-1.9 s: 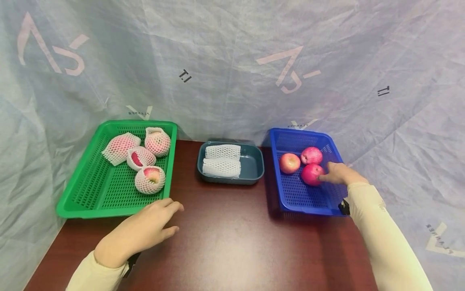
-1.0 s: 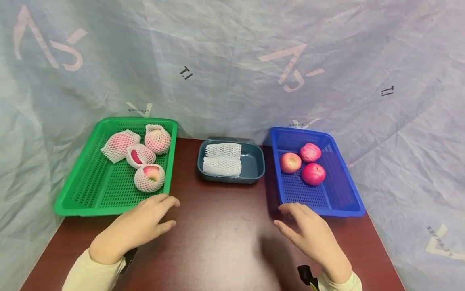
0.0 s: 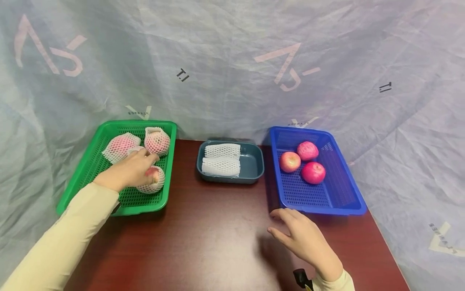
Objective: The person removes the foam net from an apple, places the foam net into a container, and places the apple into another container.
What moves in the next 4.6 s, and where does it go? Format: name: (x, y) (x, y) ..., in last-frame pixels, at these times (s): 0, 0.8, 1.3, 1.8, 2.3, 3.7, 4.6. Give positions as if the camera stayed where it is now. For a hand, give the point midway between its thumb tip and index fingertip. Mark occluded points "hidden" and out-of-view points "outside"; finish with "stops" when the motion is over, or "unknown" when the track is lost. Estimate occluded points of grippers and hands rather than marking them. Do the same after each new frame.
red-yellow apple: (152, 179) (154, 178) (153, 176) (154, 176) (174, 190) (213, 205) (233, 204)
white foam net: (151, 184) (156, 181) (155, 178) (154, 177) (171, 190) (213, 206) (228, 206)
left hand: (157, 170) (158, 180) (155, 180) (158, 176) (174, 189) (217, 206) (207, 207)
right hand: (271, 224) (270, 226) (270, 227) (266, 226) (267, 220) (225, 210) (239, 209)

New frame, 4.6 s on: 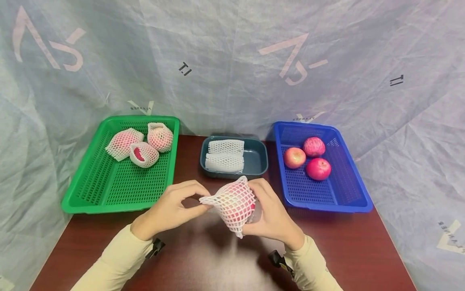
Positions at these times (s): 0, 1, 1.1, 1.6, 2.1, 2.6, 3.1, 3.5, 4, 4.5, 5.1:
red-yellow apple: (237, 203) (277, 204) (277, 205) (278, 205) (281, 206) (282, 207) (280, 206) (302, 191) (326, 184) (325, 186) (321, 191)
white foam net: (232, 205) (226, 148) (228, 143) (229, 151) (230, 151) (224, 152) stops
left hand: (210, 205) (205, 150) (208, 144) (216, 154) (213, 162) (207, 161) (183, 184) (176, 190) (167, 197) (163, 201) (168, 198)
right hand: (242, 208) (276, 208) (275, 208) (277, 210) (280, 210) (281, 211) (279, 209) (302, 195) (329, 189) (329, 193) (310, 192)

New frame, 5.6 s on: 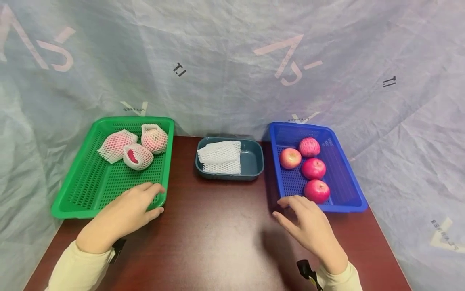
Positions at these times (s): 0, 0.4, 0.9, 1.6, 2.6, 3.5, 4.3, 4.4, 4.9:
red apple with yellow top: (137, 157) (137, 157) (137, 157) (141, 159) (167, 178) (203, 205) (227, 212) (228, 212) (244, 207)
white foam net: (139, 157) (139, 157) (139, 157) (145, 161) (163, 180) (197, 209) (221, 215) (221, 215) (227, 209)
left hand: (163, 201) (158, 177) (148, 156) (143, 161) (167, 179) (205, 207) (227, 212) (227, 212) (213, 208)
right hand: (278, 210) (276, 213) (275, 219) (276, 223) (269, 224) (251, 209) (229, 212) (230, 212) (244, 209)

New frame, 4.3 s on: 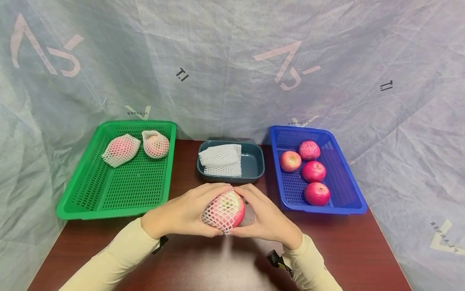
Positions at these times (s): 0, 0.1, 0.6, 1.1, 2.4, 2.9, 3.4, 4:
red apple with yellow top: (226, 210) (227, 210) (243, 206) (266, 211) (279, 219) (274, 219) (282, 207) (307, 174)
white foam net: (220, 213) (220, 212) (226, 207) (223, 190) (251, 159) stops
left hand: (226, 211) (227, 211) (213, 207) (213, 188) (240, 159) (205, 204) (187, 213) (179, 216)
right hand: (229, 211) (230, 211) (243, 209) (265, 214) (280, 222) (275, 222) (284, 210) (310, 177)

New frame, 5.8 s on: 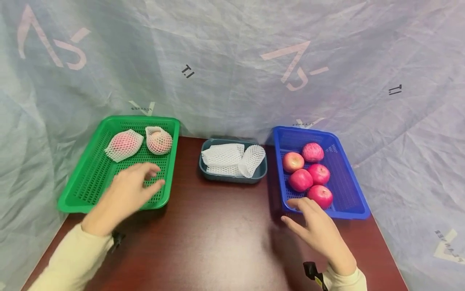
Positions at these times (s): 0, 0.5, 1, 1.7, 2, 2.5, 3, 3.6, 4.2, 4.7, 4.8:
red apple: (124, 144) (124, 144) (128, 145) (133, 141) (136, 150) (160, 183) (186, 206) (217, 214) (226, 214) (239, 213) (240, 213)
white foam net: (124, 145) (124, 145) (130, 145) (135, 140) (139, 149) (164, 182) (189, 206) (220, 214) (227, 216) (235, 215) (236, 215)
left hand: (161, 176) (133, 133) (126, 145) (129, 141) (133, 155) (158, 183) (186, 205) (218, 214) (227, 212) (216, 208) (216, 207)
right hand: (287, 213) (281, 223) (278, 231) (267, 229) (264, 229) (263, 230) (259, 223) (234, 214) (230, 218) (241, 218) (244, 218)

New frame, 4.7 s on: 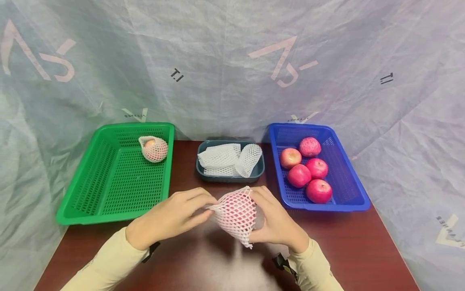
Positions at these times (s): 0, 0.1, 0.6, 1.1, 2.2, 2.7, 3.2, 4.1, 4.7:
red apple: (238, 213) (239, 213) (271, 212) (268, 221) (266, 225) (264, 225) (298, 203) (332, 175) (332, 176)
white foam net: (235, 215) (235, 215) (226, 196) (223, 144) (225, 154) stops
left hand: (215, 210) (214, 209) (202, 194) (205, 143) (213, 153) (191, 187) (178, 206) (172, 212) (170, 207)
right hand: (241, 218) (244, 217) (272, 215) (270, 223) (267, 227) (265, 227) (300, 206) (336, 178) (330, 185)

